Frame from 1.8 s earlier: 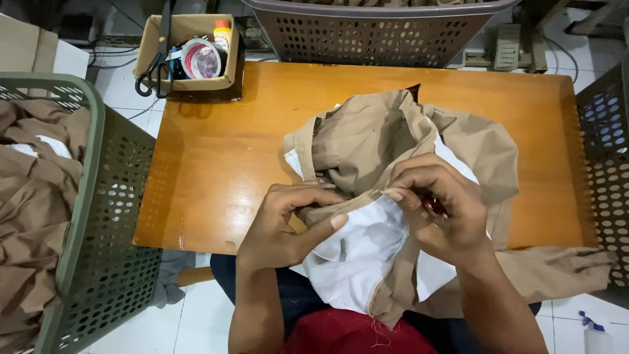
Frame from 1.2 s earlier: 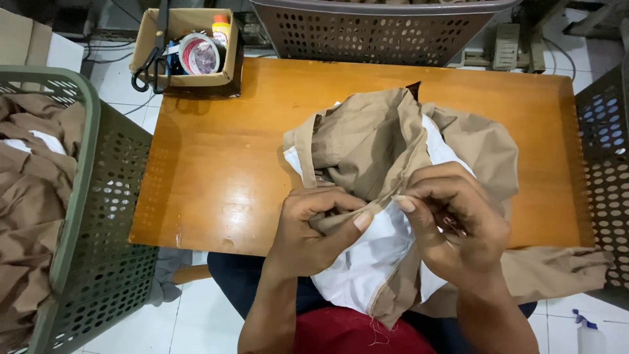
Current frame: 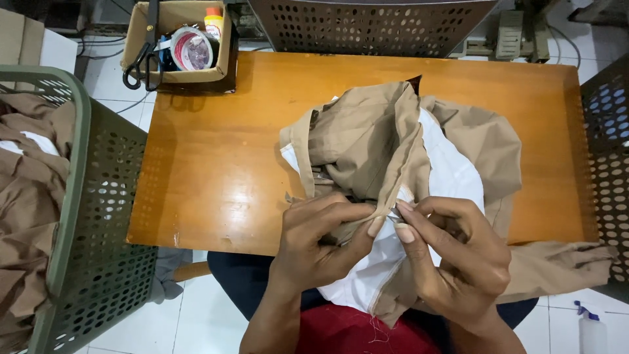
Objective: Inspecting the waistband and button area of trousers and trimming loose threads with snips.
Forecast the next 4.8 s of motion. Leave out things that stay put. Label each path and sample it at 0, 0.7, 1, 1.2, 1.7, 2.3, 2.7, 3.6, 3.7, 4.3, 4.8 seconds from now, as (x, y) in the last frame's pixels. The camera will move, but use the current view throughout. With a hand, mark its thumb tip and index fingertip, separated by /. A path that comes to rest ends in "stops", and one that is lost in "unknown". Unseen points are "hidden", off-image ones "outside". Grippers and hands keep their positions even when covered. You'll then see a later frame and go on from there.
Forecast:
tan trousers with white pocket linings: (403, 187) (406, 187) (403, 186) (400, 189) (399, 192) (389, 206) (424, 188) (423, 199) (424, 200) (421, 203) (411, 209)
red-handled thread snips: (418, 226) (436, 229) (433, 230) (440, 206) (450, 213) (426, 205) (522, 138) hidden hidden (485, 131) (461, 106)
left hand: (380, 221)/(375, 211) (383, 223)/(378, 213) (372, 216)/(366, 209) (371, 219)/(365, 211) (343, 179)/(347, 178) (347, 151)/(351, 141) (345, 184)/(328, 136) (324, 160)/(299, 186) (326, 164)/(300, 186) (345, 174)/(331, 140) (337, 167)/(339, 119)
right hand: (402, 222)/(406, 204) (405, 219)/(408, 210) (404, 219)/(410, 207) (400, 220)/(416, 170) (436, 213)/(419, 226) (393, 181)/(395, 183) (475, 124)/(479, 139) (443, 130)/(461, 97) (417, 147)/(422, 110) (425, 135)/(418, 122) (405, 107)/(409, 121)

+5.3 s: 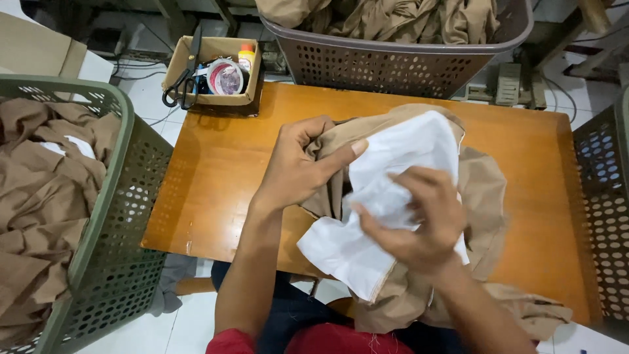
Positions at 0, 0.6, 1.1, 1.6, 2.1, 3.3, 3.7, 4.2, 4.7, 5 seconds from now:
tan trousers with white pocket linings: (403, 197) (403, 213) (407, 218) (404, 217) (399, 211) (424, 195) (416, 184) (406, 194) (393, 201) (392, 203)
red-handled thread snips: (418, 211) (435, 181) (440, 170) (449, 155) hidden (579, 166) (550, 122) (553, 135) (526, 145) (508, 152)
left hand: (363, 143)/(313, 155) (361, 149)/(342, 118) (356, 192)/(363, 176) (345, 171)/(344, 179) (334, 130)/(336, 143) (304, 94)/(307, 102) (289, 139)/(290, 138) (289, 158)/(287, 150) (281, 148)/(280, 146) (285, 150)/(277, 141)
right hand: (355, 201)/(396, 174) (395, 167)/(393, 167) (408, 167)/(411, 186) (417, 138)/(414, 152) (406, 281)/(390, 278) (547, 133)/(560, 138) (499, 107)/(507, 99) (504, 118)/(512, 121) (526, 202)/(518, 195) (425, 182)/(448, 143)

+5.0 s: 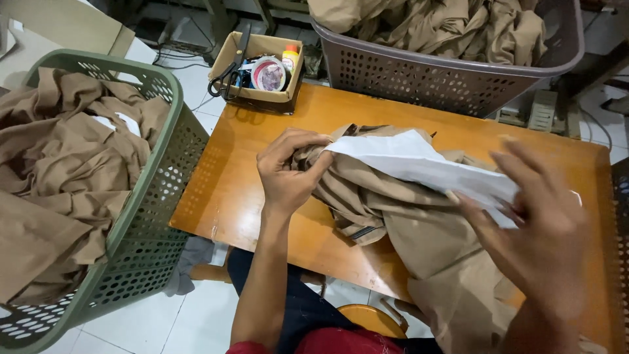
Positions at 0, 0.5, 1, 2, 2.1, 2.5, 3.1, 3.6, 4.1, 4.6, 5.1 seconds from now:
tan trousers with white pocket linings: (432, 211) (435, 209) (434, 209) (455, 206) (455, 208) (454, 208) (453, 206) (455, 207) (455, 210) (435, 209) (433, 212)
red-handled thread snips: (555, 175) (518, 183) (510, 168) (402, 209) (396, 212) (384, 213) (386, 216) (374, 217) (370, 224) (457, 221) (548, 218)
left hand: (331, 148)/(326, 138) (346, 170)/(348, 142) (342, 172)/(344, 144) (369, 150)/(377, 143) (372, 149)/(377, 141) (377, 148)/(381, 142) (372, 146)/(380, 142) (368, 144)/(380, 144) (361, 137)/(371, 139) (369, 135)/(350, 149) (370, 161)/(356, 163)
right hand: (467, 195)/(496, 159) (479, 148)/(485, 149) (471, 135)/(480, 139) (385, 200)/(382, 178) (386, 207)/(382, 177) (374, 212)/(374, 173) (377, 210)/(372, 182) (367, 218)/(364, 182) (365, 226)/(355, 198) (458, 254)/(501, 267) (510, 204)/(514, 208)

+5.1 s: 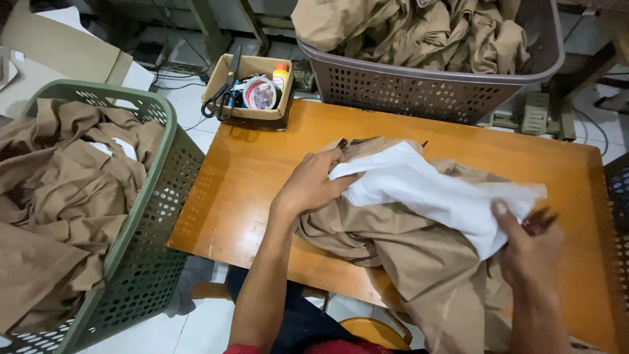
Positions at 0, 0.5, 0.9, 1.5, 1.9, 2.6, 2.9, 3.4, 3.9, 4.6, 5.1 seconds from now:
red-handled thread snips: (537, 223) (502, 232) (521, 231) (496, 243) (510, 239) (502, 248) (505, 253) (499, 246) (485, 249) (453, 228) (450, 220)
left hand: (358, 175)/(344, 177) (347, 170)/(348, 152) (422, 224)/(409, 191) (419, 185)/(373, 196) (415, 187)/(365, 188) (401, 175)/(360, 187) (404, 171)/(376, 186) (374, 243)/(370, 279) (372, 242)/(355, 248) (384, 245)/(386, 256) (382, 248)/(375, 217)
right hand: (499, 210)/(504, 214) (470, 217)/(474, 218) (490, 208)/(490, 210) (449, 235)/(481, 206) (472, 228)/(481, 211) (455, 251)/(462, 233) (458, 252)/(465, 232) (455, 235)/(463, 227) (443, 241)/(454, 227) (411, 224)/(415, 230) (411, 217)/(439, 239)

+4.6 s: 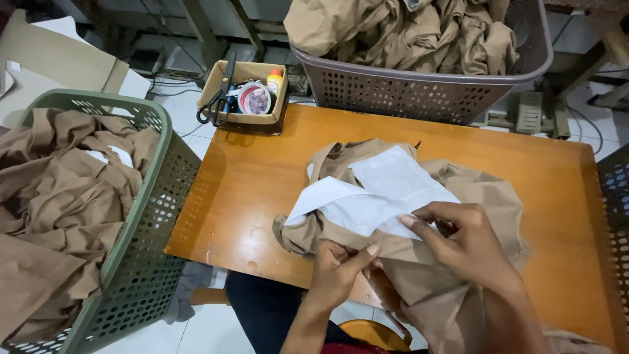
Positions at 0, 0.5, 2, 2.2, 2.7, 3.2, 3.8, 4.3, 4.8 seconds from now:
tan trousers with white pocket linings: (408, 228) (410, 230) (414, 217) (415, 213) (417, 212) (421, 211) (418, 210) (418, 214) (417, 215)
red-handled thread snips: (445, 227) (442, 219) (415, 256) (418, 250) (401, 242) (421, 248) (427, 245) (429, 264) (414, 245)
left hand: (378, 246)/(381, 257) (375, 249)/(368, 218) (373, 226)/(370, 255) (382, 231)/(379, 243) (370, 216)/(342, 196) (376, 218)/(380, 221) (384, 236)/(381, 229) (384, 230)/(376, 220) (387, 234)/(379, 224)
right hand: (404, 224)/(408, 230) (403, 217)/(432, 239) (404, 240)/(399, 226) (411, 242)/(400, 223) (392, 237)/(388, 221) (402, 227)/(401, 222) (402, 228)/(403, 225) (412, 260)/(409, 228) (409, 241)/(409, 225)

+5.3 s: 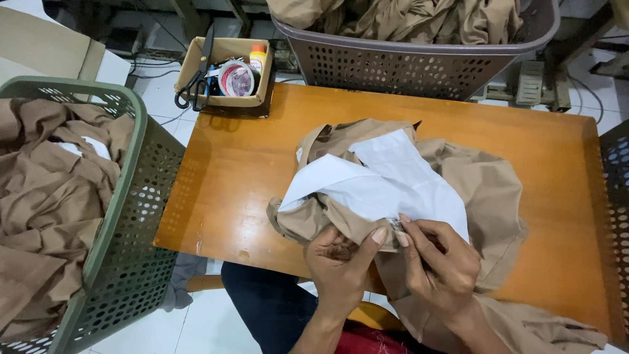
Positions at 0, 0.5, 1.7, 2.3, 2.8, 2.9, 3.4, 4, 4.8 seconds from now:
red-handled thread snips: (405, 232) (403, 233) (406, 261) (391, 261) (403, 253) (405, 251) (416, 243) (449, 236) (485, 228)
left hand: (380, 231)/(374, 219) (380, 231)/(374, 224) (370, 219)/(361, 204) (371, 214)/(361, 198) (360, 195)/(354, 176) (358, 195)/(353, 173) (352, 200)/(344, 172) (362, 203)/(342, 170) (364, 214)/(328, 170)
right hand: (403, 231)/(403, 220) (403, 229)/(401, 221) (419, 248)/(386, 228) (398, 255)/(382, 230) outside (377, 339)/(380, 340) (388, 228)/(389, 209) (390, 320)/(394, 324) (446, 207)/(461, 187)

